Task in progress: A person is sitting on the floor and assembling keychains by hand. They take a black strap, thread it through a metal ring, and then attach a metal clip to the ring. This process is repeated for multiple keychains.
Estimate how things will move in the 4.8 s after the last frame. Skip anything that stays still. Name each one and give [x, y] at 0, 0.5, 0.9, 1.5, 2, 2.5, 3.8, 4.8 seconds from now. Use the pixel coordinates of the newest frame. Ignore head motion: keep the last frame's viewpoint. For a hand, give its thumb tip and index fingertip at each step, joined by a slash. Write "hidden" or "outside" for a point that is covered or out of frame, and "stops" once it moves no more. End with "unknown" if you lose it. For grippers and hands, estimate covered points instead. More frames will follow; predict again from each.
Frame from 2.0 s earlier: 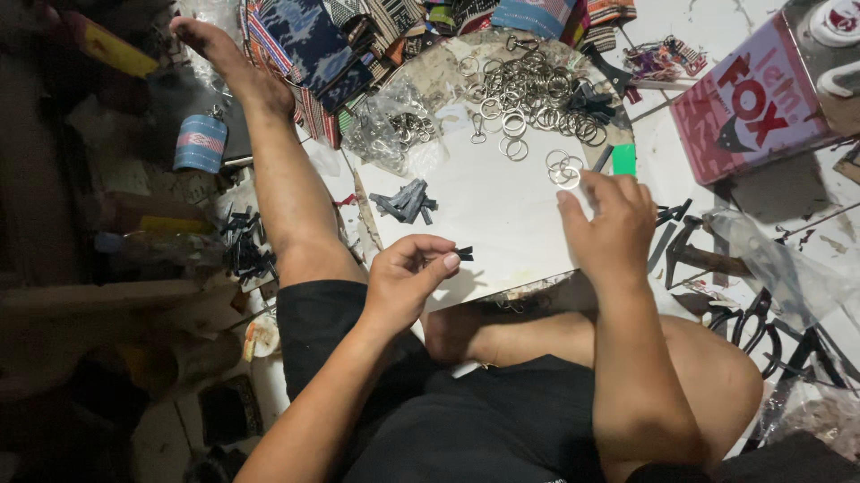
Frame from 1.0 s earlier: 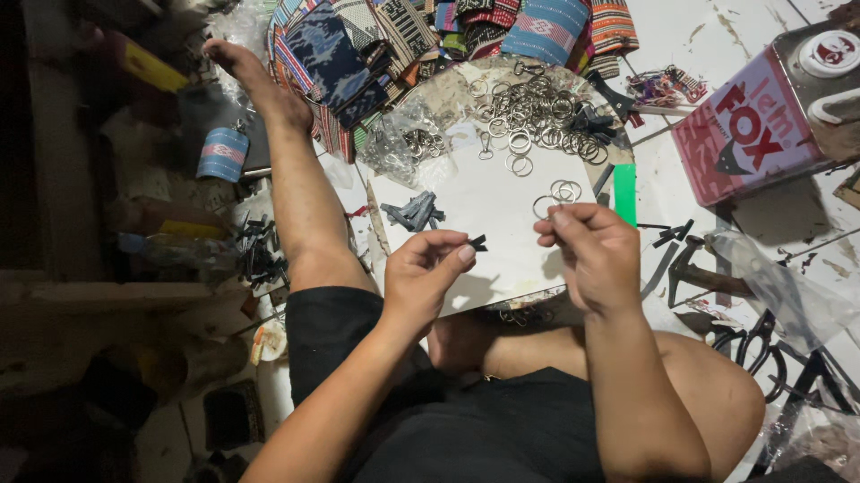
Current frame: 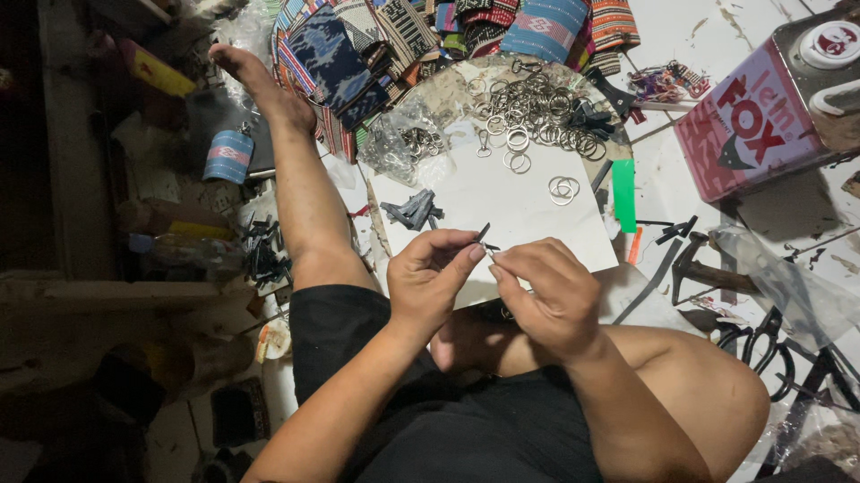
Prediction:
black strap with metal clip: [481, 239] [484, 239] [487, 240] [487, 244] [495, 254] [496, 258] [480, 267] hidden
silver metal key ring: [493, 258] [483, 253] [479, 255] [479, 258] [490, 269] [495, 271] [479, 272] hidden
left hand: [478, 250]/[467, 234] [479, 251]/[467, 234] [477, 251]/[466, 231] [481, 254]/[462, 234] [489, 264]/[470, 241] [493, 267]/[475, 244] [470, 269]/[479, 258] [425, 340]/[434, 335]
right hand: [495, 266]/[492, 262] [491, 267]/[483, 263] [486, 268]/[482, 265] [510, 253]/[515, 240] [504, 261]/[505, 248] [504, 259]/[506, 253] [491, 275]/[491, 273] [437, 351]/[443, 353]

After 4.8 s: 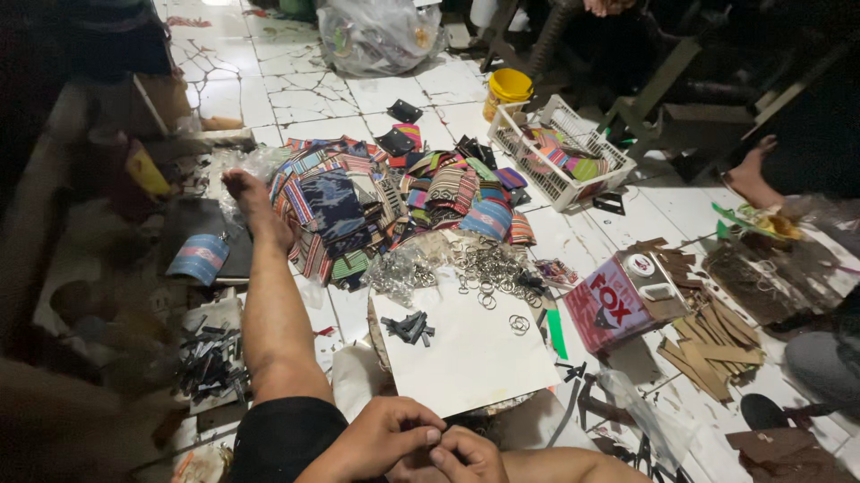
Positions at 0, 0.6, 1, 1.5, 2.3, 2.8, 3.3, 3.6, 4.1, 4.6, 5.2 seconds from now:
black strap with metal clip: hidden [423, 446] [420, 446] [426, 439] [402, 442] [407, 437] [431, 453] [494, 423] hidden hidden hidden
silver metal key ring: hidden [423, 445] [420, 441] [425, 435] [402, 437] [406, 434] [429, 443] [488, 417] hidden hidden hidden
left hand: [438, 431]/[443, 428] [418, 423]/[427, 419] [412, 421]/[418, 412] [423, 437]/[423, 441] [389, 437]/[391, 431] [390, 429]/[390, 426] [377, 401]/[378, 391] [299, 381]/[273, 354] [302, 385]/[273, 355] [308, 385]/[293, 363] [306, 381]/[293, 365]
right hand: [435, 451]/[438, 456] [425, 459]/[437, 476] [423, 458]/[428, 473] [424, 457]/[428, 471] [410, 456]/[414, 466] [423, 449]/[422, 453] [441, 456]/[441, 454] [502, 434]/[507, 427] [481, 449]/[480, 442] [434, 474]/[432, 471] [385, 337]/[393, 319]

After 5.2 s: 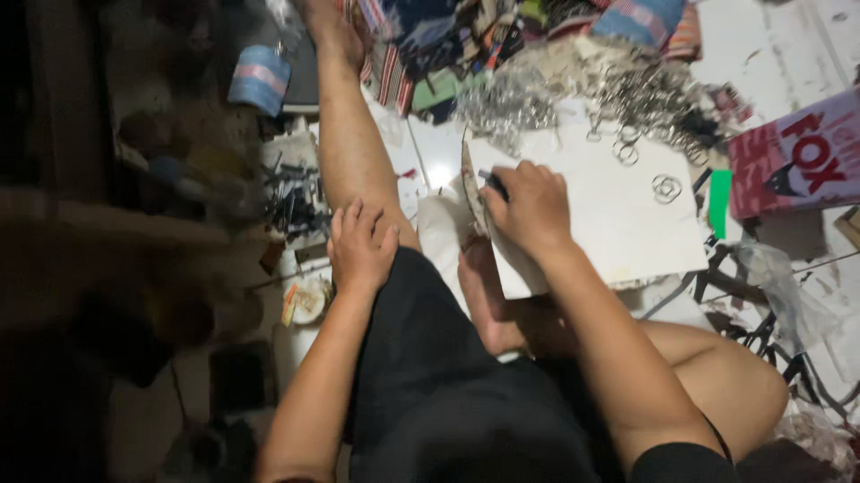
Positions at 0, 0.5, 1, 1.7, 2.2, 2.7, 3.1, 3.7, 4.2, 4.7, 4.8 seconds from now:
short black strap: hidden hidden [570, 189] [628, 190] [629, 193] [642, 202] [653, 201] [639, 226] [632, 232] stops
silver swivel clip: hidden hidden hidden hidden hidden [589, 140] [631, 207] [627, 210] [609, 218] [613, 232] [611, 232]
left hand: [396, 230]/[381, 212] [395, 230]/[382, 212] [386, 229]/[376, 213] [534, 128]/[538, 110] [540, 121]/[534, 115] [590, 151]/[587, 144] [631, 195]/[621, 191] [634, 210]/[625, 207] [625, 223]/[610, 220] [621, 239]/[600, 228] [621, 237]/[596, 226]
right hand: [486, 193]/[497, 170] [495, 187]/[505, 181] [574, 175]/[580, 174] [631, 207]/[637, 193] [631, 208]/[637, 189] [642, 209]/[643, 203] [654, 212]/[662, 200] [647, 231]/[650, 219] [647, 238]/[656, 226] [661, 235]/[659, 222] [664, 240]/[664, 220]

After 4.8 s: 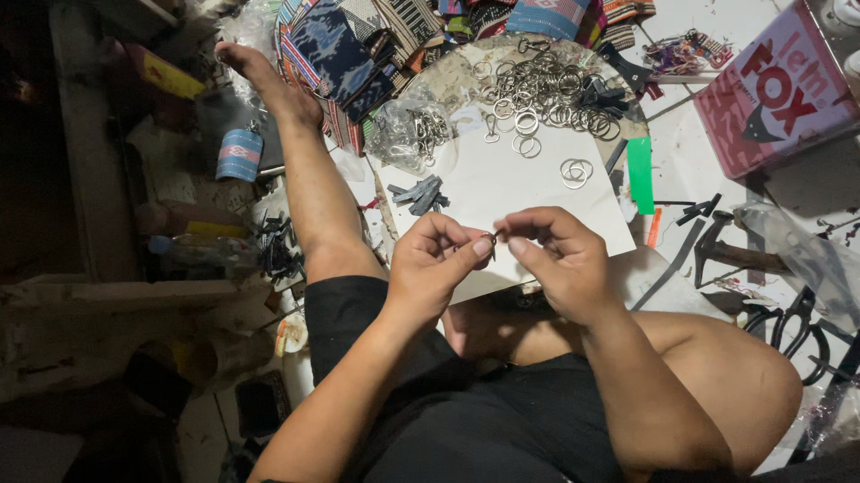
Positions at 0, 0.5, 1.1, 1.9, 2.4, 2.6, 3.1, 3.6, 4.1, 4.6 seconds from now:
short black strap: [494, 240] [496, 252] [487, 266] [490, 249] [491, 249] [493, 250] [482, 248] [464, 246] [445, 255] [403, 258]
silver swivel clip: [478, 241] [479, 250] [473, 265] [471, 247] [472, 245] [466, 251] [449, 251] [432, 251] [416, 260] [379, 264]
left hand: [484, 245]/[467, 238] [483, 253]/[466, 240] [474, 266]/[479, 256] [475, 249]/[476, 235] [474, 244]/[482, 234] [485, 258]/[484, 239] [471, 252]/[464, 237] [456, 253]/[446, 240] [438, 260]/[431, 249] [395, 262]/[391, 252]
right hand: [509, 244]/[509, 223] [501, 258]/[509, 261] [492, 275]/[498, 276] [496, 260]/[503, 260] [496, 258]/[504, 260] [499, 258]/[505, 258] [505, 245]/[508, 228] [535, 218]/[539, 205] [562, 195]/[582, 178] [567, 202]/[576, 173]

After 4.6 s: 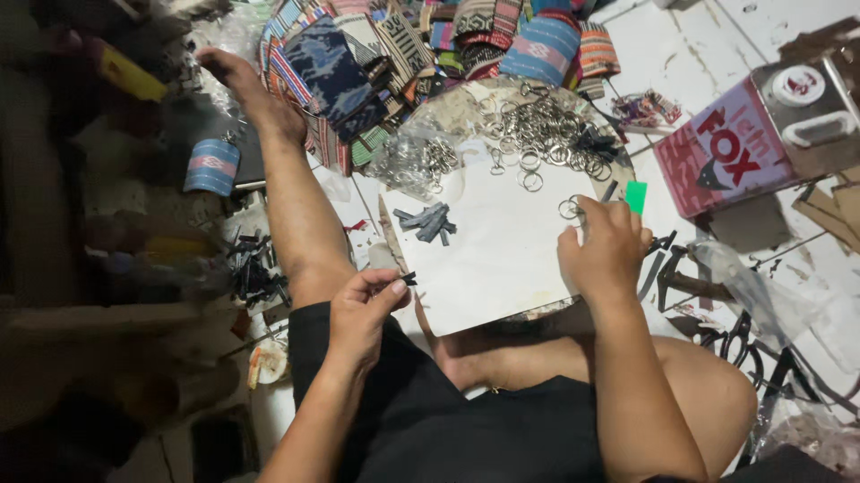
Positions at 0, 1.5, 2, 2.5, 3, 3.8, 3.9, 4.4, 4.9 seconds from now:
short black strap: [408, 279] [455, 318] [454, 327] [454, 326] [456, 354] [456, 359] [454, 361] [459, 352] [450, 357]
silver swivel clip: [383, 284] hidden hidden hidden hidden [419, 361] [416, 361] [438, 325] [430, 327]
silver metal key ring: [580, 215] [455, 343] [415, 373] [410, 371] [443, 365] [449, 368] [448, 369] [454, 347] [449, 341]
left hand: [402, 283]/[394, 272] [449, 333]/[441, 311] [446, 342]/[437, 322] [446, 338]/[435, 325] [452, 359]/[437, 342] [451, 373]/[438, 352] [449, 374]/[438, 352] [425, 351]/[430, 299] [437, 344]/[441, 318]
right hand: [566, 229]/[575, 203] [460, 361]/[471, 355] [420, 391]/[414, 393] [419, 391]/[412, 386] [453, 369]/[459, 349] [459, 364]/[462, 356] [455, 370]/[457, 357] [461, 358]/[463, 359] [450, 361]/[454, 358]

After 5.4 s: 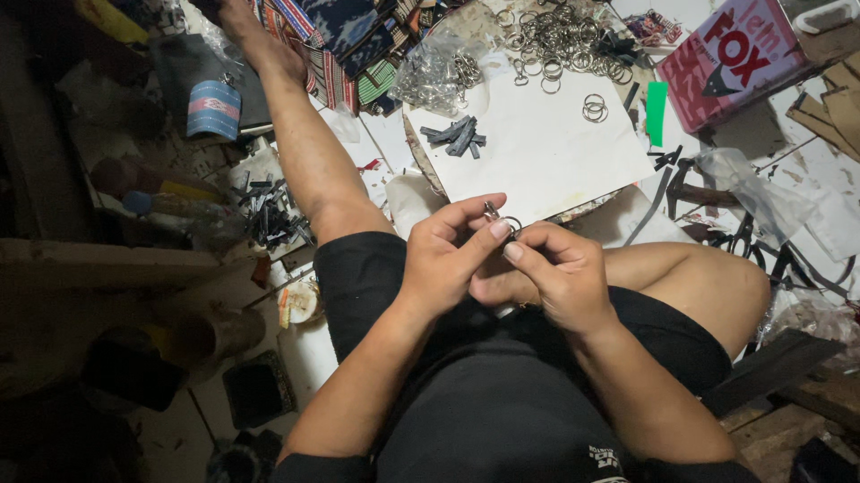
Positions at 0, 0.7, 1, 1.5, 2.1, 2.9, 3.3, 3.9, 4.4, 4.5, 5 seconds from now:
short black strap: [511, 240] [516, 233] [520, 226] [518, 228] [504, 239] [505, 239] [507, 240] [570, 245] hidden hidden hidden
silver swivel clip: [492, 213] [504, 206] [513, 197] [507, 197] [500, 213] [501, 211] [503, 223] hidden hidden hidden hidden
silver metal key ring: [509, 227] [517, 221] [525, 213] [520, 213] [506, 227] [510, 225] [509, 233] hidden hidden hidden hidden
left hand: [505, 227]/[499, 200] [488, 196]/[502, 195] [516, 217]/[507, 210] [507, 216]/[503, 212] [495, 207]/[499, 209] [495, 203]/[498, 202] [500, 230]/[501, 217] [382, 206]/[376, 192] [375, 232]/[352, 209] stops
right hand: [507, 245]/[513, 253] [515, 238]/[520, 246] [520, 228]/[525, 235] [520, 230]/[524, 236] [507, 239]/[514, 246] [510, 241]/[516, 249] [504, 245]/[509, 254] [575, 246]/[578, 249] [548, 243]/[557, 245] [543, 237]/[553, 241] [549, 259]/[558, 262]

